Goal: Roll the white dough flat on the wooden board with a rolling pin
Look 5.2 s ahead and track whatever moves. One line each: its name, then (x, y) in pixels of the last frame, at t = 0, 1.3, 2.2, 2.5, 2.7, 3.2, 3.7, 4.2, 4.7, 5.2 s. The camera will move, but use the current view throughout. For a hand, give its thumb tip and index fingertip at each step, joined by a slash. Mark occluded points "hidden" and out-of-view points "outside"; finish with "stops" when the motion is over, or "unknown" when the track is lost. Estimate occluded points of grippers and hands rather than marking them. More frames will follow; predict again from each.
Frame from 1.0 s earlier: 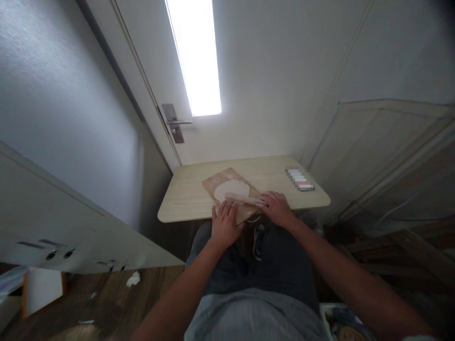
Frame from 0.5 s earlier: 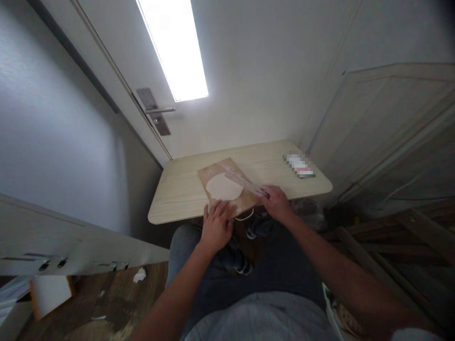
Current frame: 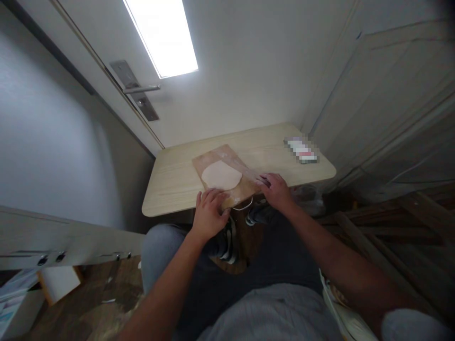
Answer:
wooden rolling pin: (245, 170) (236, 165) (240, 164) (241, 164) (240, 166) (241, 167) (239, 164) (235, 163) (242, 167) (243, 167)
left hand: (227, 211)/(229, 196) (220, 159)/(217, 152) (234, 143)/(232, 148) (234, 142)/(232, 147) (232, 146)/(229, 152) (217, 154)/(218, 151) (218, 154)/(219, 152) (218, 154)/(219, 149) (218, 155)/(224, 148) (233, 148)/(235, 146)
right hand: (257, 183)/(257, 179) (250, 174)/(252, 170) (251, 157)/(254, 156) (252, 156)/(254, 156) (251, 163)/(253, 162) (224, 155)/(228, 151) (226, 153)/(227, 145) (237, 152)/(241, 147) (257, 173)/(257, 168) (257, 171)/(262, 167)

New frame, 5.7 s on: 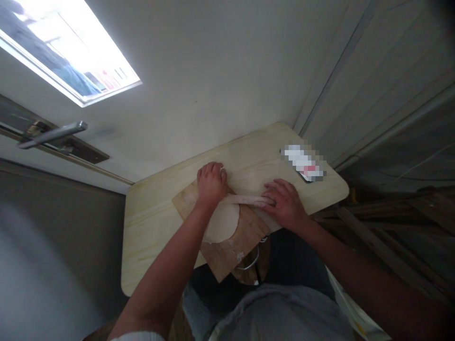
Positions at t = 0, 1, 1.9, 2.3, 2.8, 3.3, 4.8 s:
wooden rolling pin: (240, 199) (240, 198) (241, 201) (241, 210) (241, 196) (241, 195) (238, 198)
left hand: (224, 170)/(225, 166) (228, 180)/(228, 172) (227, 184)/(227, 178) (225, 197)/(223, 186) (228, 179)/(227, 170) (229, 175)/(227, 168) (221, 181)/(220, 173)
right hand: (259, 203)/(262, 197) (262, 203)/(264, 197) (260, 208)/(262, 200) (260, 218)/(261, 207) (259, 203)/(260, 194) (259, 199)/(259, 194) (255, 201)/(257, 193)

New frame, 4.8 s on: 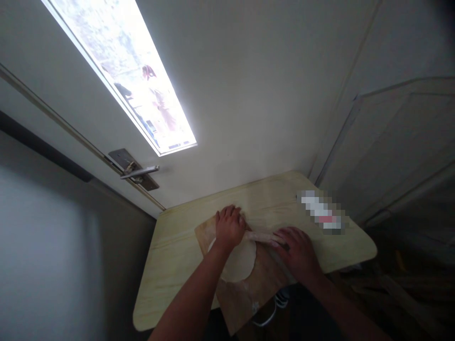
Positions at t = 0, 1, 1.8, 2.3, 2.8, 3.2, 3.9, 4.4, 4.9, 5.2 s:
wooden rolling pin: (256, 237) (254, 250) (255, 242) (254, 250) (256, 239) (257, 239) (255, 250) (258, 236) (258, 237) (258, 247)
left hand: (241, 218)/(241, 210) (239, 237)/(238, 225) (242, 224)/(241, 214) (239, 235)/(239, 224) (244, 219)/(243, 209) (245, 219)/(244, 210) (241, 236)/(236, 222) (247, 215)/(245, 205) (247, 217)/(245, 208) (244, 237)/(240, 225)
right hand: (273, 243)/(275, 235) (275, 261)/(276, 251) (276, 248)/(275, 243) (277, 265)/(275, 252) (277, 242)/(275, 236) (276, 242)/(276, 235) (278, 263)/(277, 249) (279, 233)/(277, 229) (279, 235)/(276, 231) (279, 260)/(277, 246)

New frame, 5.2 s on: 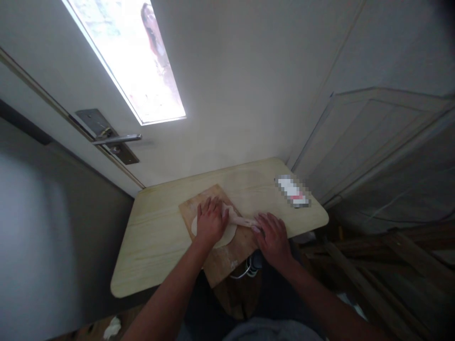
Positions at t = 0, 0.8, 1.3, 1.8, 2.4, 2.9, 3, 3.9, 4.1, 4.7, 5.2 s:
wooden rolling pin: (238, 220) (246, 221) (246, 215) (250, 211) (237, 224) (238, 224) (238, 222) (239, 222) (236, 229) (220, 224) (232, 226)
left hand: (226, 211)/(223, 202) (217, 244)/(208, 225) (222, 232)/(209, 211) (231, 230)/(227, 205) (211, 208)/(206, 199) (226, 200)/(225, 195) (227, 198)/(226, 194) (226, 202)/(226, 198) (223, 214)/(223, 205) (193, 221)/(190, 210) (193, 218)/(192, 209)
right hand: (256, 229)/(255, 219) (260, 233)/(263, 226) (261, 226)/(263, 221) (263, 226)/(266, 219) (257, 235)/(257, 227) (255, 235)/(257, 228) (255, 233)/(258, 225) (256, 231)/(257, 224) (255, 239)/(255, 230) (237, 235)/(238, 226) (246, 240)/(248, 232)

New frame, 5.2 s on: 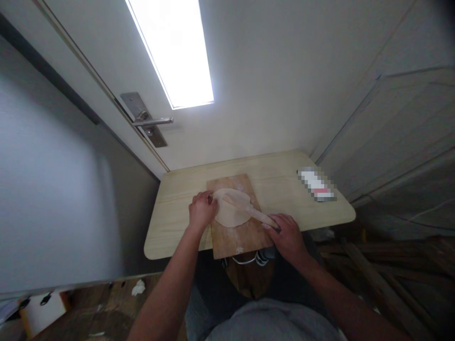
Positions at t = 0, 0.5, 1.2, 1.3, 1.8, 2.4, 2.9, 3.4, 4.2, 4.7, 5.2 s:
wooden rolling pin: (251, 211) (254, 208) (237, 208) (234, 209) (232, 209) (236, 208) (235, 205) (234, 202) (233, 199) stops
flat white dough: (232, 207) (232, 207) (235, 218) stops
left hand: (214, 200)/(212, 192) (223, 199)/(219, 191) (216, 211)/(214, 195) (217, 214)/(220, 204) (215, 215)/(218, 208) (226, 202)/(225, 195) (226, 198)/(225, 190) (224, 190)/(224, 187) (222, 183)/(221, 184) stops
right hand: (265, 225)/(266, 218) (267, 224)/(268, 218) (254, 219)/(253, 209) (250, 217)/(249, 208) (238, 191)/(240, 186) (245, 199)/(246, 188) (241, 191)/(243, 183) (240, 183)/(242, 179) (238, 176)/(240, 178) (235, 174)/(238, 176) (235, 178)/(239, 178)

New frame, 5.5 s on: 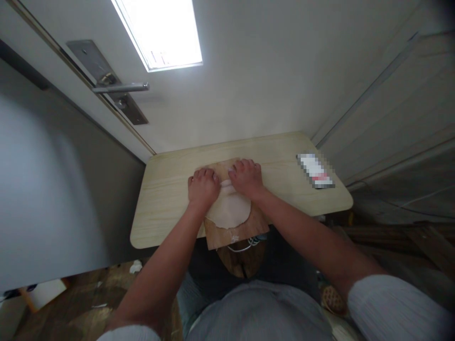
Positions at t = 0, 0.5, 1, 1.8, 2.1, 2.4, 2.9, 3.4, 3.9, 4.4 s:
wooden rolling pin: (225, 189) (225, 200) (222, 206) (216, 196) (215, 194) (214, 192) (213, 191) stops
left hand: (215, 176)/(214, 176) (224, 208)/(220, 201) (228, 215)/(216, 200) (220, 201)/(212, 187) (218, 199)/(211, 187) (217, 196)/(208, 186) (210, 190)/(205, 181) (203, 185)/(203, 178) (200, 182)/(198, 176) (201, 180)/(199, 182)
right hand: (231, 170)/(235, 167) (235, 184)/(238, 172) (223, 179)/(227, 169) (211, 172)/(219, 166) (212, 173)/(217, 168) (212, 173)/(217, 168) (210, 168)/(216, 165) (206, 163)/(213, 161) (206, 165)/(211, 164) (208, 163)/(215, 165)

